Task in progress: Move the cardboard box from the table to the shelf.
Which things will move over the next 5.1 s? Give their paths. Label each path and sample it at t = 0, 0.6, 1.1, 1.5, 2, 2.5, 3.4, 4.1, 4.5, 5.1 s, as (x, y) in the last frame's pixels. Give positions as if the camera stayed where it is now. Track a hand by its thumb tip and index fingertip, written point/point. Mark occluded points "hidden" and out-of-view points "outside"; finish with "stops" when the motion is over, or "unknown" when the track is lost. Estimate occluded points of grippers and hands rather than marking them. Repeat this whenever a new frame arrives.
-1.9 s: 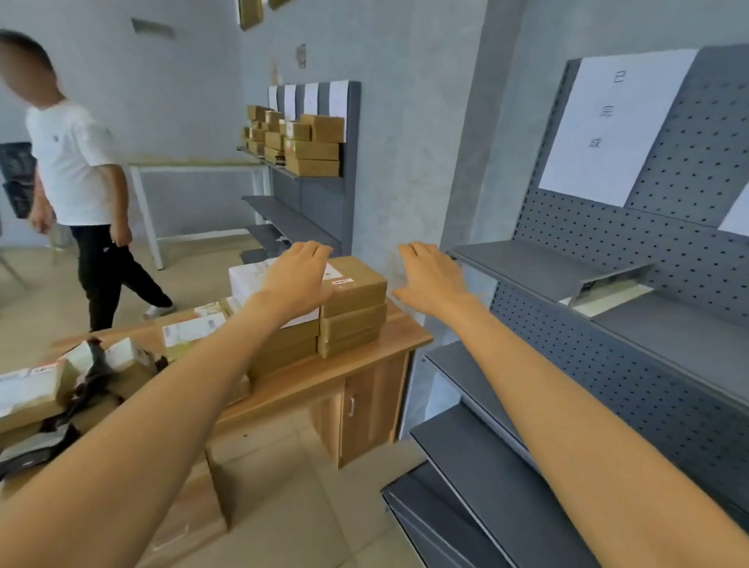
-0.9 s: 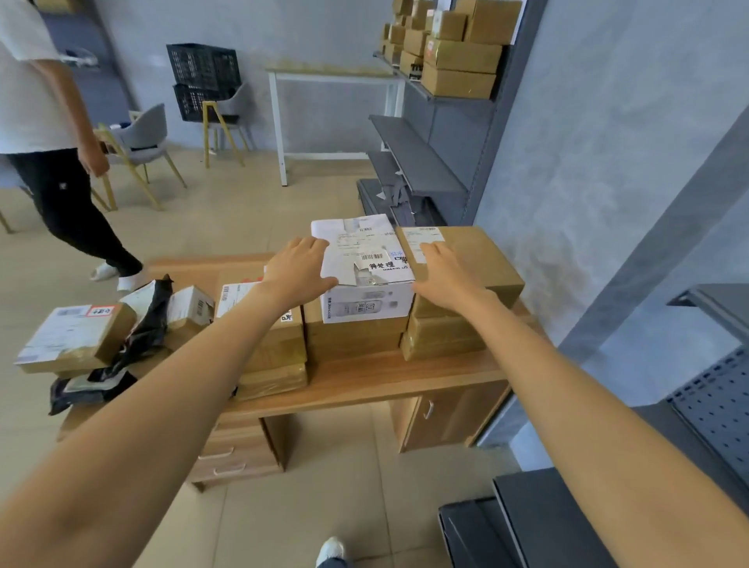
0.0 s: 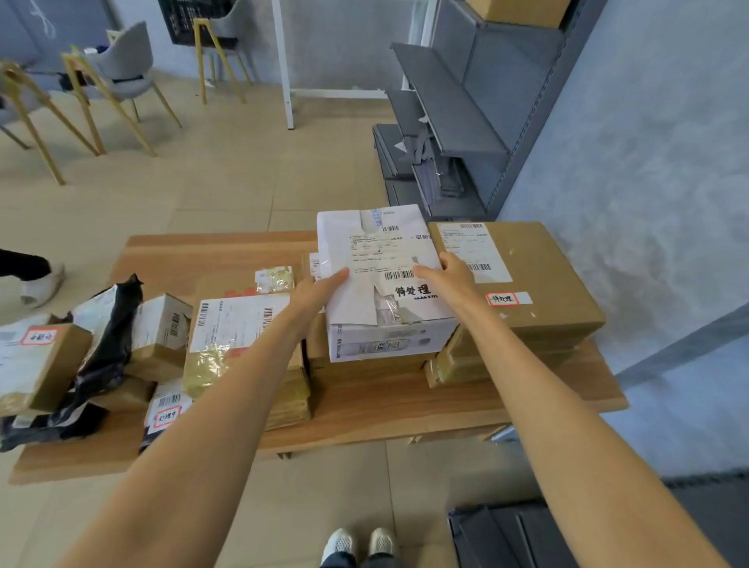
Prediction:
white cardboard box: (382, 279) (369, 262) (392, 150) (440, 96) (567, 74) outside hidden hidden hidden hidden
left hand: (348, 270)/(342, 277) (331, 253)/(341, 262) (345, 150)/(351, 161) (390, 115)/(395, 122) (484, 80)/(493, 83) outside unknown
right hand: (414, 269)/(422, 263) (398, 265)/(425, 250) (437, 162)/(440, 160) (503, 110)/(493, 115) (657, 108)/(634, 123) unknown

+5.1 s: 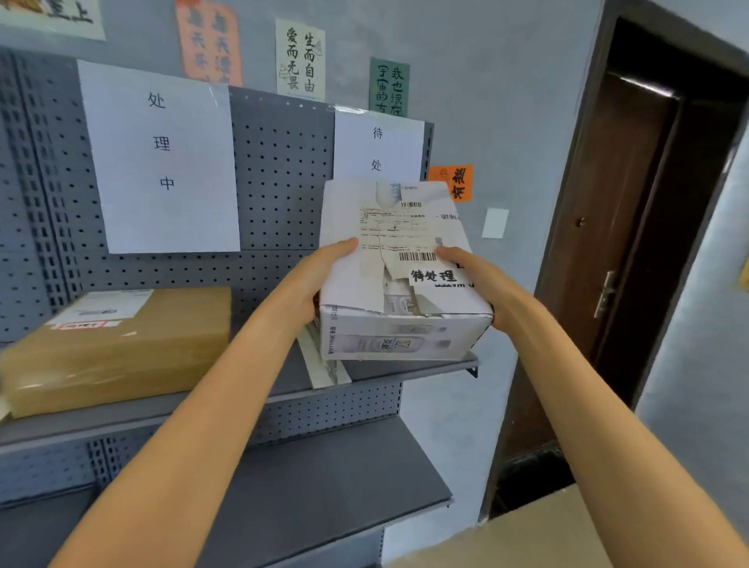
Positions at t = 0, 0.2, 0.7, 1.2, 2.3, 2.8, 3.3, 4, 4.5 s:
white cardboard box: (398, 269) (388, 272) (365, 290) (358, 310) (360, 325) (350, 320) (350, 320) (350, 320) hidden
left hand: (359, 244)/(364, 252) (366, 244)/(369, 252) (355, 256)/(350, 271) (345, 273)/(341, 287) (341, 284)/(321, 301) (336, 261)/(324, 269) (268, 279)/(247, 256) outside unknown
right hand: (437, 253)/(428, 263) (434, 251)/(427, 262) (406, 257)/(400, 272) (391, 274)/(389, 289) (389, 288)/(391, 304) (390, 268)/(397, 250) (335, 275)/(331, 242) outside unknown

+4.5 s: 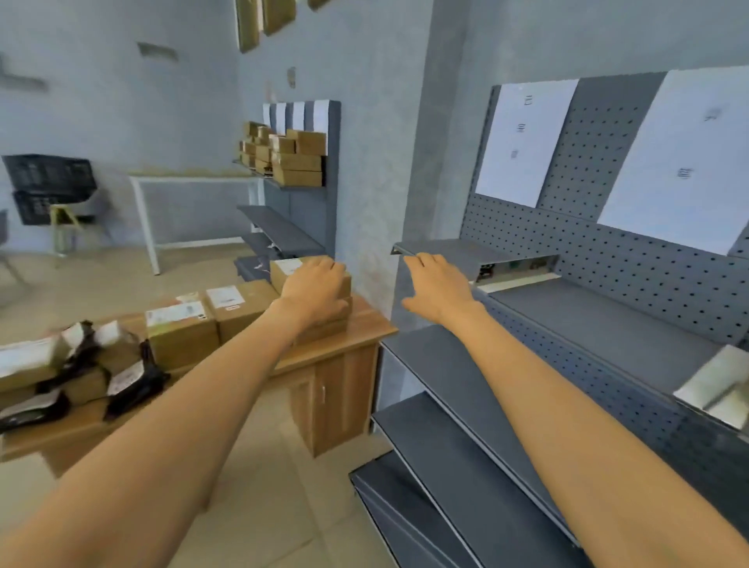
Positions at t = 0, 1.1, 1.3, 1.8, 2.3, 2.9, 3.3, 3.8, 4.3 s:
brown cardboard box labeled 待处理: (298, 276) (298, 276) (298, 276) (298, 276) (310, 275) (302, 244) (291, 216) (287, 203) (306, 195)
left hand: (347, 299)/(340, 268) (294, 266)/(285, 251) (291, 267)/(284, 255) (289, 267)/(275, 270) (290, 270)/(287, 285) (284, 239)/(281, 248) (271, 216)/(269, 222) (261, 201)/(260, 208) (277, 191)/(280, 199)
right hand: (405, 293)/(409, 258) (334, 261)/(332, 247) (331, 262)/(331, 249) (328, 263)/(341, 258) (328, 266)/(333, 278) (324, 239)/(331, 249) (315, 212)/(320, 221) (309, 202)/(318, 209) (332, 199)/(346, 207)

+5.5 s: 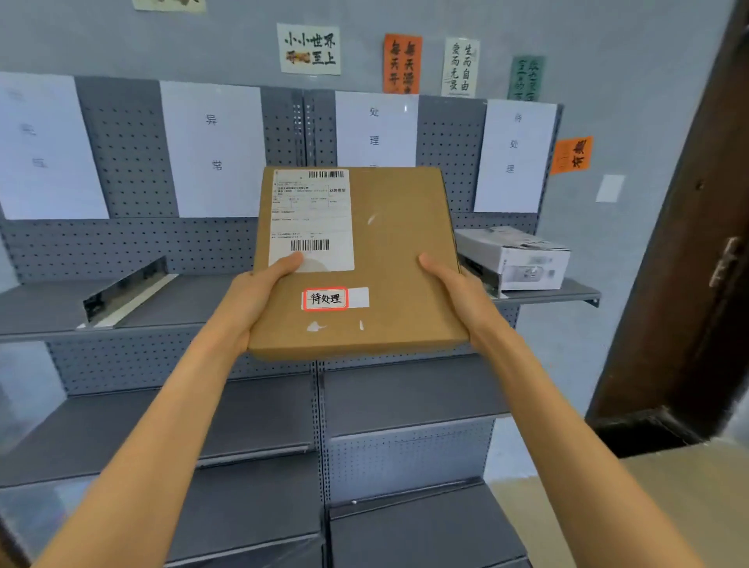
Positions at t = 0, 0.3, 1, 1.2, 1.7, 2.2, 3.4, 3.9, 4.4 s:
brown cardboard box labeled 待处理: (357, 260) (461, 252) (535, 218) (538, 210) (534, 215) (528, 224) stops
left hand: (304, 255)/(305, 262) (419, 239)/(416, 245) (502, 198)/(490, 208) (510, 189)/(495, 201) (512, 193)/(492, 205) (507, 201)/(486, 214) (501, 186)/(486, 176) (475, 190)/(460, 168) (348, 248)/(322, 216)
right hand: (417, 255)/(423, 261) (521, 244)/(513, 258) (575, 196)/(573, 213) (576, 189)/(574, 204) (563, 193)/(562, 212) (555, 204)/(555, 222) (531, 187)/(532, 171) (503, 186)/(501, 163) (380, 236)/(372, 203)

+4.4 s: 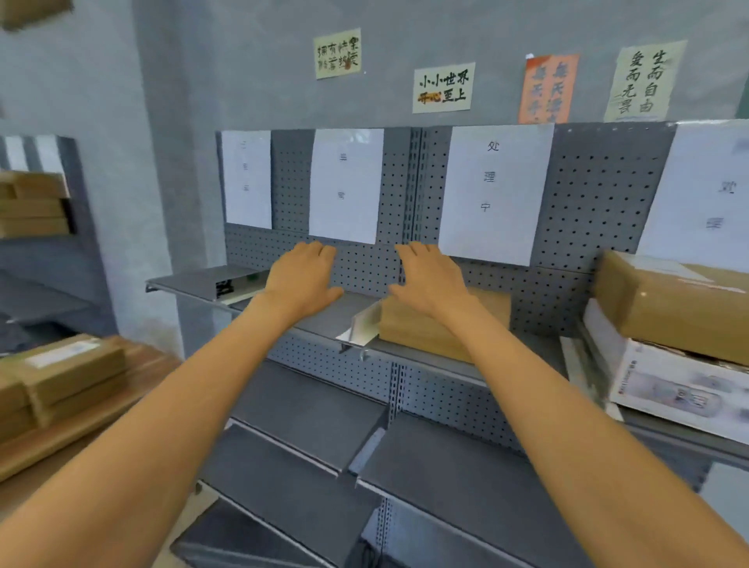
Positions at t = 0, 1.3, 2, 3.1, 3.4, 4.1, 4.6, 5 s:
brown cardboard box labeled 处理中: (9, 401) (9, 401) (9, 401) (9, 401) (9, 401) outside outside outside
left hand: (344, 285)/(331, 249) outside outside outside outside outside outside outside
right hand: (391, 280)/(398, 243) (63, 370)/(61, 342) outside outside outside outside outside outside

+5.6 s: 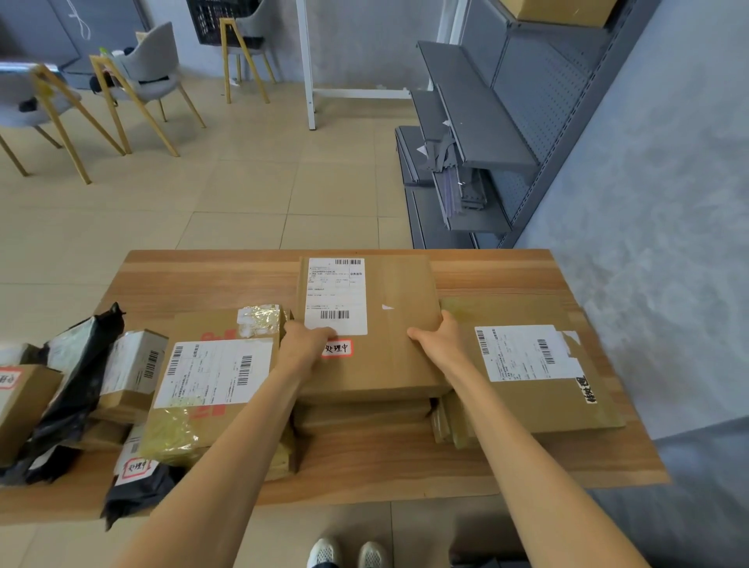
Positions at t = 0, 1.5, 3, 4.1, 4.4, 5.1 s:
brown cardboard box labeled 处理中: (370, 328) (420, 204) hidden hidden hidden hidden
left hand: (335, 329)/(311, 327) (341, 206)/(316, 199) unknown
right hand: (408, 329)/(434, 312) (506, 222)/(546, 191) unknown

